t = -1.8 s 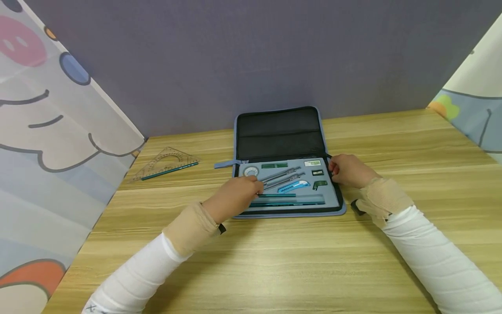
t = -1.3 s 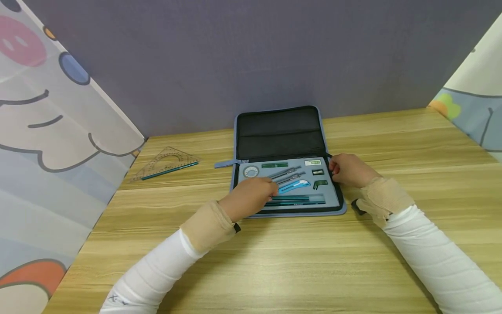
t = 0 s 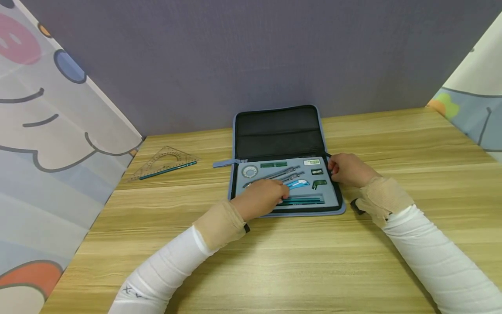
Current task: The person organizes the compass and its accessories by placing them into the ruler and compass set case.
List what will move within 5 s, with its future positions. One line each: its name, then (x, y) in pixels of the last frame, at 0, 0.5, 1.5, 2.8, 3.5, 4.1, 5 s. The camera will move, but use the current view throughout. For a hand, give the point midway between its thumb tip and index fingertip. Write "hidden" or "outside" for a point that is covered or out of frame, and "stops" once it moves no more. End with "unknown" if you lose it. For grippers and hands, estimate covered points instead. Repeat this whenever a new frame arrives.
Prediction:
left hand: (285, 204) (289, 205) (289, 205) (225, 190) (176, 170) (169, 174) (171, 174)

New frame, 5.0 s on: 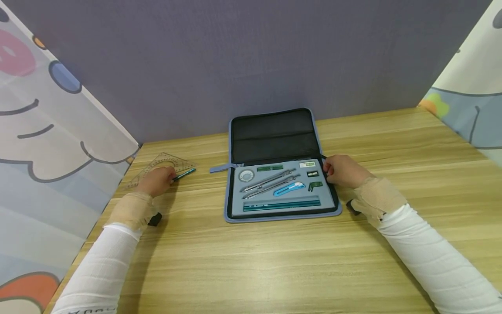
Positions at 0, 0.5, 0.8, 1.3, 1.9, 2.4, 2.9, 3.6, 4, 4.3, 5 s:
green pencil: (173, 180) (189, 174) (204, 173) (227, 179) (252, 191) (267, 199) (278, 201) (285, 199) stops
left hand: (168, 180) (185, 175) (202, 175) (226, 180) (249, 195) (269, 202) (280, 206) (289, 205) stops

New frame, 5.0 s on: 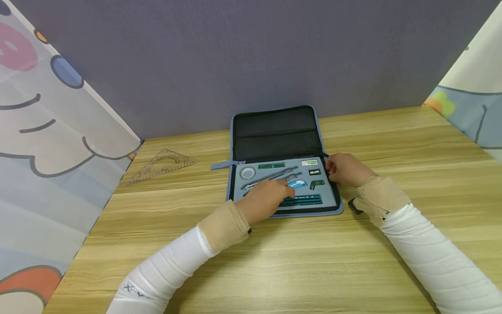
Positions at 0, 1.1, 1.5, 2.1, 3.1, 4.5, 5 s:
left hand: (288, 201) (285, 202) (265, 197) (217, 172) (159, 160) (146, 165) (150, 169)

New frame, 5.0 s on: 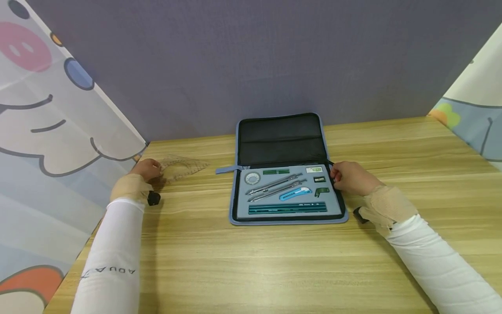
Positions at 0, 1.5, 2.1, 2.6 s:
clear triangular set square: (174, 168) (178, 172) (186, 154) (210, 139)
left hand: (155, 171) (158, 169) (162, 155) (189, 142)
right hand: (339, 183) (338, 184) (339, 180) (340, 152)

